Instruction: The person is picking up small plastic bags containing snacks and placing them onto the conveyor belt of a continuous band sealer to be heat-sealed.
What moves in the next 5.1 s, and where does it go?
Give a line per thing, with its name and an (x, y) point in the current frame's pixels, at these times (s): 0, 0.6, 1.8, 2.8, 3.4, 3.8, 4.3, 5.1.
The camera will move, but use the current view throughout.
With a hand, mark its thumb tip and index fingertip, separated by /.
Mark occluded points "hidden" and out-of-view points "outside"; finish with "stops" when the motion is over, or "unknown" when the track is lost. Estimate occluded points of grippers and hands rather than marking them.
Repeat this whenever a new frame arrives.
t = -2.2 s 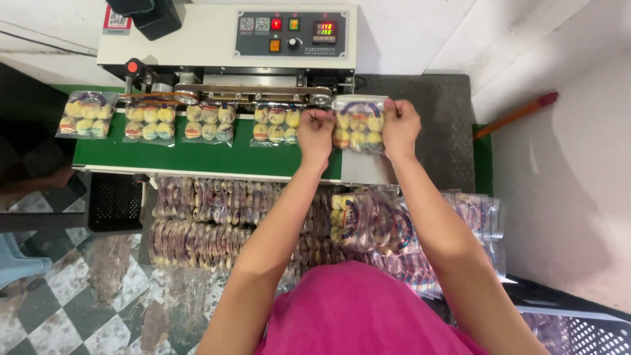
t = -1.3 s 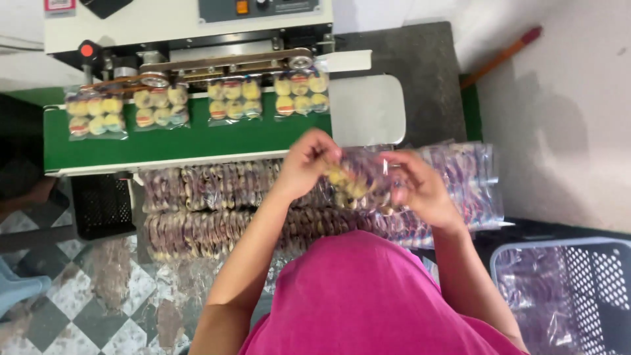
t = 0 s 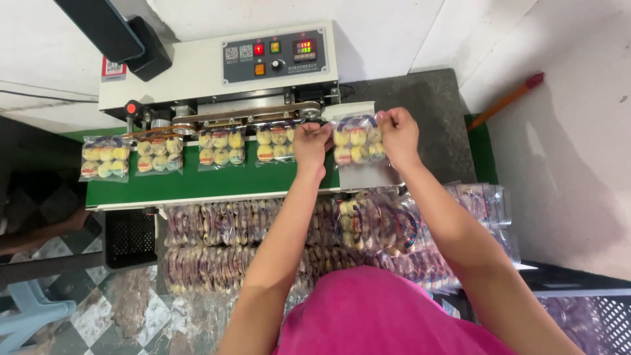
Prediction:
clear bag of round yellow snacks: (357, 140) (324, 141) (195, 150) stops
clear bag of round yellow snacks: (367, 221) (376, 225) (354, 181) (327, 130) (249, 146) stops
clear bag of round yellow snacks: hidden hidden (371, 218) (371, 218) (374, 219) (387, 227) (372, 204) (332, 177)
left hand: (328, 125)/(317, 127) (367, 209)/(372, 200) (320, 173)/(330, 162) (338, 180)/(348, 175) (371, 192)/(371, 190) (377, 209)/(373, 205) (343, 174)/(329, 179) (318, 174)/(307, 156)
right hand: (383, 115)/(384, 119) (358, 116)/(363, 121) (373, 172)/(374, 158) (346, 104)/(352, 109) (397, 172)/(399, 169) (420, 215)/(423, 207) (391, 174)/(394, 176) (357, 174)/(358, 151)

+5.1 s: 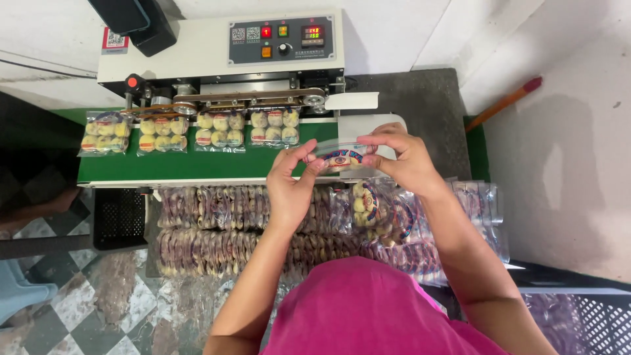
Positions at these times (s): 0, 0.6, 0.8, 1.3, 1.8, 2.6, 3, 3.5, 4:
clear bag of round yellow snacks: (342, 159) (356, 124) (340, 113) (323, 124) stops
clear bag of round yellow snacks: (379, 210) (379, 210) (379, 210) (379, 210) (365, 207) (360, 179) (348, 155) (346, 128) (327, 118)
left hand: (322, 162)/(312, 142) (330, 111)/(318, 117) (311, 117)/(301, 119) (291, 147)/(286, 146) (370, 209)/(367, 195) (347, 157)/(330, 164) (333, 156)/(333, 139) (325, 107)/(315, 110) (292, 146)/(292, 148)
right hand: (361, 164)/(364, 140) (380, 103)/(380, 108) (364, 95)/(365, 100) (370, 152)/(373, 151) (368, 194)/(368, 190) (386, 159)/(398, 163) (374, 160)/(376, 143) (368, 100)/(367, 105) (345, 90)/(352, 95)

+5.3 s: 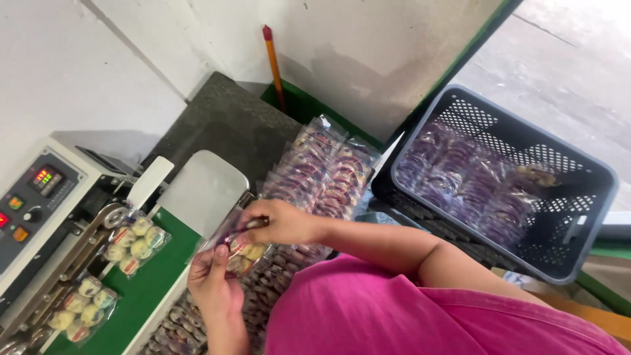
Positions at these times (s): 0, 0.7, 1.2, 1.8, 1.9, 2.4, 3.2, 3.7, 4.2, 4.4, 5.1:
clear bag of round yellow snacks: (240, 247) (188, 229) (123, 255) (85, 236) (83, 245) outside stops
clear bag of round yellow snacks: hidden hidden (267, 224) (267, 224) (267, 224) (264, 216) (240, 233) (202, 248) (138, 270) (133, 260) (116, 221)
left hand: (222, 250)/(218, 259) (185, 242)/(175, 231) (168, 244)/(163, 239) (134, 232)/(128, 240) (137, 253)/(130, 258) (146, 270)/(138, 275) (247, 240)/(218, 221) (194, 237)/(193, 249) (151, 272)/(143, 261) (162, 260)/(151, 254) (131, 236)/(125, 245)
right hand: (242, 242)/(239, 231) (218, 198)/(215, 187) (195, 207)/(184, 208) (157, 164)/(161, 165) (146, 176)/(154, 175) (264, 210)/(269, 193) (264, 223)/(267, 220) (217, 208)/(221, 205) (195, 220)/(182, 216) (192, 216)/(179, 212) (151, 170)/(156, 170)

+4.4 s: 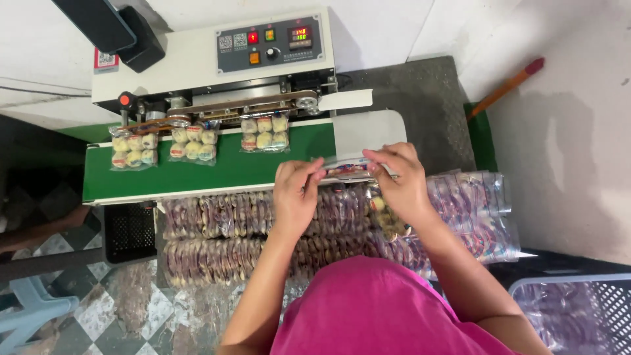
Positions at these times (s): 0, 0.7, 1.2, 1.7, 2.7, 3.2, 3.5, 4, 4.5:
clear bag of round yellow snacks: (345, 169) (327, 117) (177, 140) stops
clear bag of round yellow snacks: (387, 216) (387, 216) (387, 216) (408, 214) (375, 193) (348, 161) (349, 138) (335, 110) (250, 132)
left hand: (320, 171)/(322, 162) (300, 126)/(291, 128) (285, 144)/(278, 146) (274, 148)/(270, 150) (349, 167)/(342, 175) (327, 164)/(327, 148) (326, 147)/(327, 145) (307, 128)/(295, 125) (284, 150)/(275, 149)
right hand: (369, 164)/(368, 154) (353, 94)/(356, 97) (404, 139)/(409, 140) (425, 214)/(446, 201) (396, 168)/(401, 170) (366, 165)/(368, 149) (377, 145)/(380, 144) (360, 92)/(361, 94) (392, 143)/(395, 143)

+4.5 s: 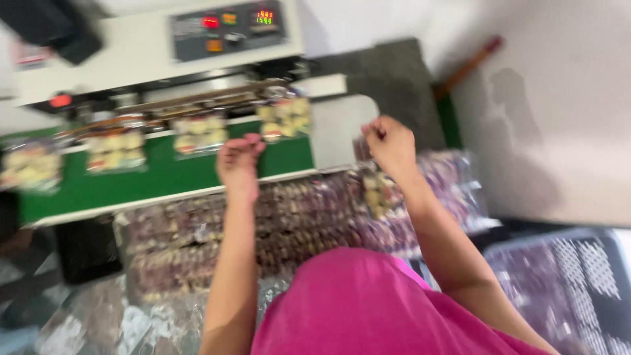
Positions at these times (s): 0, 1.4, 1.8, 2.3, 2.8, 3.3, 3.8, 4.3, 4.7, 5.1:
clear bag of round yellow snacks: (380, 193) (341, 177) (314, 148) (323, 126) (292, 115) (260, 118) stops
clear bag of round yellow snacks: hidden hidden hidden hidden hidden (412, 189) (413, 199) (379, 224) (300, 349) (259, 327)
left hand: (256, 145)/(246, 144) (314, 159)/(305, 166) (287, 156)/(282, 138) (297, 108)/(284, 115) (257, 132)/(261, 145) (251, 143)/(240, 139) (250, 146)/(241, 148) (305, 204)/(303, 202) (346, 211)/(346, 213) (299, 180)/(285, 195)
right hand: (368, 129)/(370, 129) (366, 155)/(379, 155) (335, 151)/(338, 130) (346, 96)/(346, 97) (308, 81)/(313, 87) (412, 194)/(416, 184) (415, 203)/(426, 194) (419, 202)/(428, 200) (387, 190)/(388, 182) (357, 165)/(375, 161)

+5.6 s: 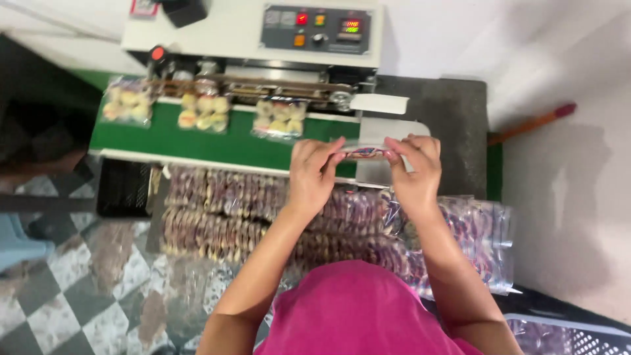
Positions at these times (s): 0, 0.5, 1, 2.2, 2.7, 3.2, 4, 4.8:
clear bag of round yellow snacks: (364, 153) (388, 113) (342, 136) stops
clear bag of round yellow snacks: hidden hidden hidden (428, 227) (398, 203) (384, 196) (375, 150) (353, 121)
left hand: (341, 155)/(344, 142) (353, 115)/(340, 114) (297, 131)/(307, 142) (411, 200)/(406, 196) (378, 182)/(367, 183) (357, 169)/(344, 173) (353, 133)/(346, 130) (306, 133)/(313, 136)
right hand: (386, 149)/(390, 140) (410, 108)/(409, 112) (404, 115)/(406, 119) (455, 223)/(464, 210) (396, 212)/(418, 193) (408, 178)/(416, 178) (406, 138)/(405, 137) (421, 139)/(420, 140)

